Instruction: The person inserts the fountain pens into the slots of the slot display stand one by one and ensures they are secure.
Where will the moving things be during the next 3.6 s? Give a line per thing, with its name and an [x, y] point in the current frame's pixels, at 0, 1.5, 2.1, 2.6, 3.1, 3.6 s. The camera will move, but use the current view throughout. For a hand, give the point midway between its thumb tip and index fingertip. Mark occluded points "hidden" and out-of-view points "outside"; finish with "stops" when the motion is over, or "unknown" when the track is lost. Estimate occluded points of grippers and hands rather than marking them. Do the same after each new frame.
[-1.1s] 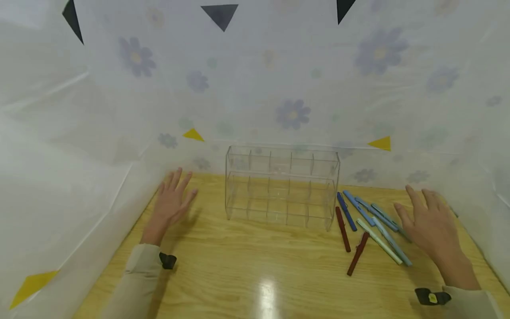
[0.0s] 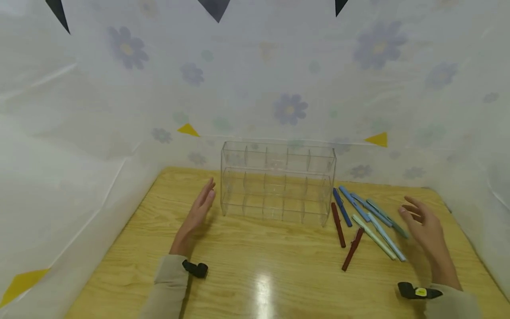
sage green fountain pen: [390, 222] [396, 205] [388, 205] [379, 202] [356, 192] [340, 181]
left hand: [215, 185] [227, 195] stops
right hand: [404, 202] [404, 213] [390, 200] [379, 195] [361, 186] [350, 166]

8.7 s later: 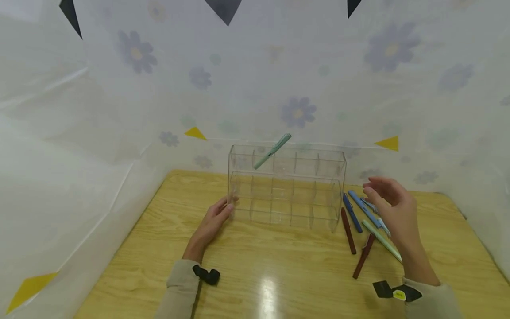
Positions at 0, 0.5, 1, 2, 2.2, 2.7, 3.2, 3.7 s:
steel blue fountain pen: [378, 213] [378, 213] [378, 213] [384, 212] [388, 208] [390, 199] [380, 202] [372, 201]
right hand: [370, 185] [389, 197] [391, 207] [391, 215] [392, 210] [391, 197] [378, 194] [370, 191]

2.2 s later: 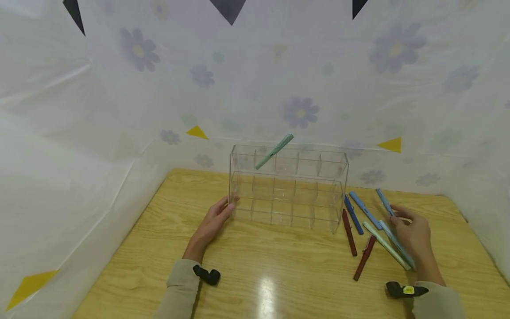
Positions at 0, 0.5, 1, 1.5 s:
steel blue fountain pen: [390, 210] [392, 201] [383, 204] [375, 202]
right hand: [393, 212] [393, 199] [380, 196] [372, 193]

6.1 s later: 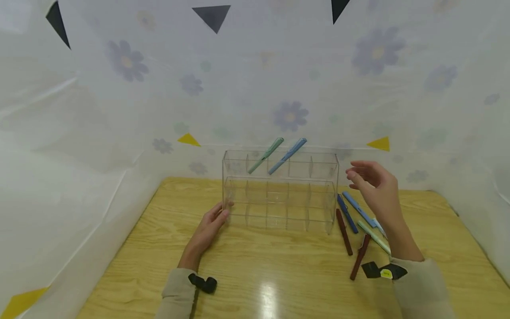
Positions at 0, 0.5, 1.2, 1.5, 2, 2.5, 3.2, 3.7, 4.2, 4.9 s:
pale sky blue fountain pen: [384, 235] [384, 235] [384, 235] [384, 235] [390, 240] [395, 238] [383, 224] [367, 200] [357, 171] [337, 142]
right hand: [352, 169] [371, 193] [385, 212] [384, 220] [383, 227] [387, 218] [386, 200] [378, 178] [372, 152] [356, 122]

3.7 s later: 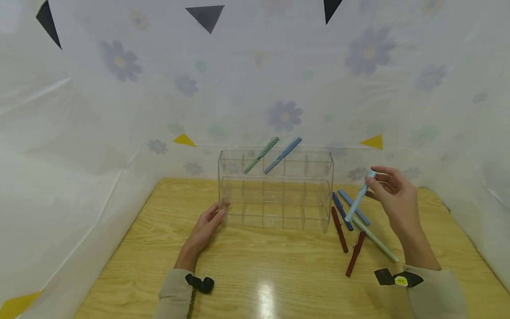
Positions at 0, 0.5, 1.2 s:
pale sky blue fountain pen: [360, 196] [350, 168] [330, 139]
right hand: [372, 175] [365, 150] [349, 121]

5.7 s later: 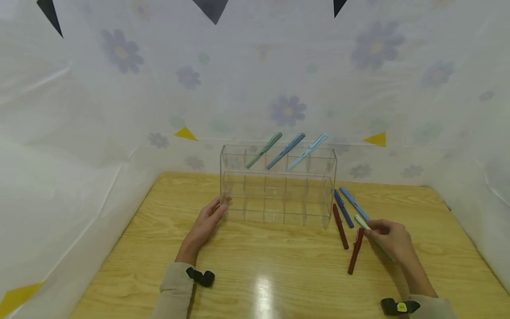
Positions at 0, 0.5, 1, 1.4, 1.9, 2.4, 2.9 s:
pale mint fountain pen: [375, 238] [378, 235] [374, 223] [363, 223] [349, 212] [328, 196] [305, 177]
right hand: [368, 228] [372, 223] [371, 213] [362, 206] [352, 191] [336, 176] [317, 159]

